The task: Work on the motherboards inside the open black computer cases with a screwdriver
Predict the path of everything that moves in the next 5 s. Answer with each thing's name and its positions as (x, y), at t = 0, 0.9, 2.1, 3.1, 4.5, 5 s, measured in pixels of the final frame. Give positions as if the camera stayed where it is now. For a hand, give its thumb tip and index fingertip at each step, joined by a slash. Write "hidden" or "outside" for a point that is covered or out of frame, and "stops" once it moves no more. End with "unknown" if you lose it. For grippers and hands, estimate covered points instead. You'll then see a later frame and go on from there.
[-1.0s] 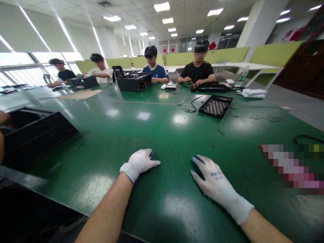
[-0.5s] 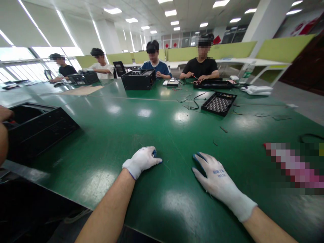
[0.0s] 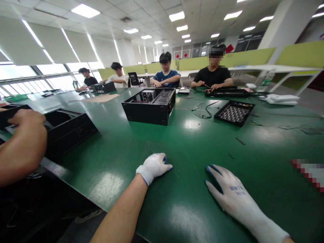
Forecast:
black computer case with blue motherboard: (150, 105) (151, 106) (166, 152) (177, 192) stops
left hand: (171, 165)/(165, 163) (156, 113)/(153, 103) (178, 198)/(183, 187) (167, 174)/(163, 152) (168, 167)/(167, 159) (163, 167)/(168, 157)
right hand: (208, 182)/(208, 168) (207, 180)/(207, 168) (260, 175)/(243, 153) (228, 178)/(215, 170) stops

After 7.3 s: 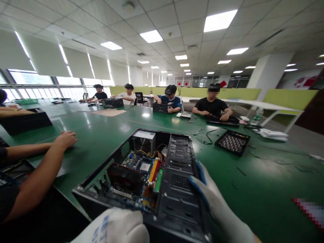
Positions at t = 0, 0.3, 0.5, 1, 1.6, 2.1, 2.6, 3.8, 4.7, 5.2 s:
black computer case with blue motherboard: (151, 179) (108, 159) (86, 149) stops
black computer case with green motherboard: (160, 108) (160, 108) (160, 108) (160, 108) (160, 108) (160, 108) (165, 134) (192, 207) (197, 210) (197, 210)
teal CPU cooler fan: hidden hidden hidden hidden hidden (168, 130) (168, 130) (168, 130) (192, 182) (204, 171)
left hand: outside (166, 223)/(167, 211) (156, 199)/(159, 199) (182, 203)/(185, 203) (198, 198)/(201, 197) (178, 151)/(178, 144) (172, 136)/(168, 134) outside/(185, 224) (207, 206)/(192, 169) (206, 182)/(202, 165)

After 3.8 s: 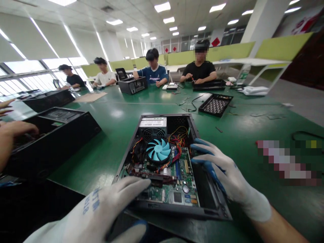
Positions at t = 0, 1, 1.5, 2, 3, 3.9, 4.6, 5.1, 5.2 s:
teal CPU cooler fan: (158, 151) (173, 147) (182, 135) stops
left hand: (136, 218)/(145, 181) (178, 163)/(168, 135) (182, 144)/(179, 131) (160, 158)/(164, 149) (162, 157)/(166, 147) (161, 156)/(165, 150) stops
right hand: (206, 165)/(193, 161) (210, 164)/(195, 163) (209, 164)/(194, 163) (216, 163)/(207, 150) (209, 159)/(204, 147) stops

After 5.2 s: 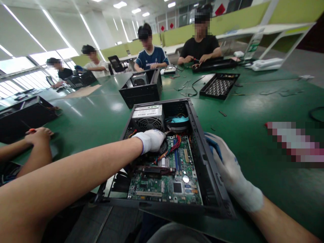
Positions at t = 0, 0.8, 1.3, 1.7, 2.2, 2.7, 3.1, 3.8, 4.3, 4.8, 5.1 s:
black computer case with green motherboard: (164, 161) (164, 159) (132, 144) (90, 127) (43, 139) stops
black computer case with black motherboard: (141, 88) (141, 88) (141, 88) (141, 88) (140, 90) (141, 91) (143, 97) (159, 137) (174, 157) (182, 168) (182, 168)
dark CPU cooler fan with orange label: hidden hidden hidden hidden hidden hidden hidden (154, 144) (154, 144) (154, 144) (160, 146)
left hand: (160, 150)/(162, 142) (169, 147)/(167, 139) (141, 228)/(145, 215) (166, 177)/(169, 166) (165, 148)/(163, 149) (165, 149)/(163, 149) (163, 147)/(161, 147) (147, 181)/(151, 179) (156, 202)/(147, 205) (164, 172)/(157, 161) (171, 156)/(157, 146)
right hand: (210, 148)/(202, 136) (212, 151)/(203, 133) (154, 142)/(159, 124) (86, 131)/(103, 120) (144, 104)/(149, 92) (143, 94)/(145, 87) (141, 99)/(149, 96) (178, 156)/(188, 163) (219, 221)/(216, 220) (285, 146)/(250, 153) (243, 132)/(233, 141)

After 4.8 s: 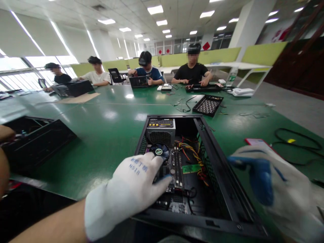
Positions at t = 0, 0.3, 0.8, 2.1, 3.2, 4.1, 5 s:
dark CPU cooler fan with orange label: (159, 153) (162, 154) (163, 152) (190, 141) stops
left hand: (168, 176)/(161, 167) (171, 164)/(158, 155) (167, 164)/(158, 153) (164, 161)/(169, 153) (162, 159)/(165, 154) (162, 161)/(165, 154) (164, 162)/(165, 155)
right hand: (253, 152)/(233, 158) (228, 144)/(221, 151) (224, 150)/(219, 158) (221, 151)/(217, 158) stops

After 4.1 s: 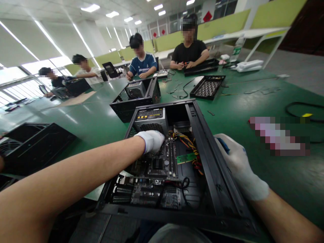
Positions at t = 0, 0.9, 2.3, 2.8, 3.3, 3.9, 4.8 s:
black computer case with black motherboard: (171, 166) (171, 166) (164, 166) (99, 153) (62, 146) (15, 150) (15, 150)
black computer case with blue fan and graphics card: (136, 98) (136, 98) (136, 98) (136, 98) (136, 98) (135, 104) (150, 157)
left hand: (156, 153)/(159, 146) (158, 153)/(159, 146) (169, 148)/(167, 139) outside (133, 200)/(138, 194) (121, 181)/(124, 186) (101, 198)/(97, 206)
right hand: (211, 139)/(210, 146) (211, 139)/(209, 146) (218, 140)/(204, 127) unknown

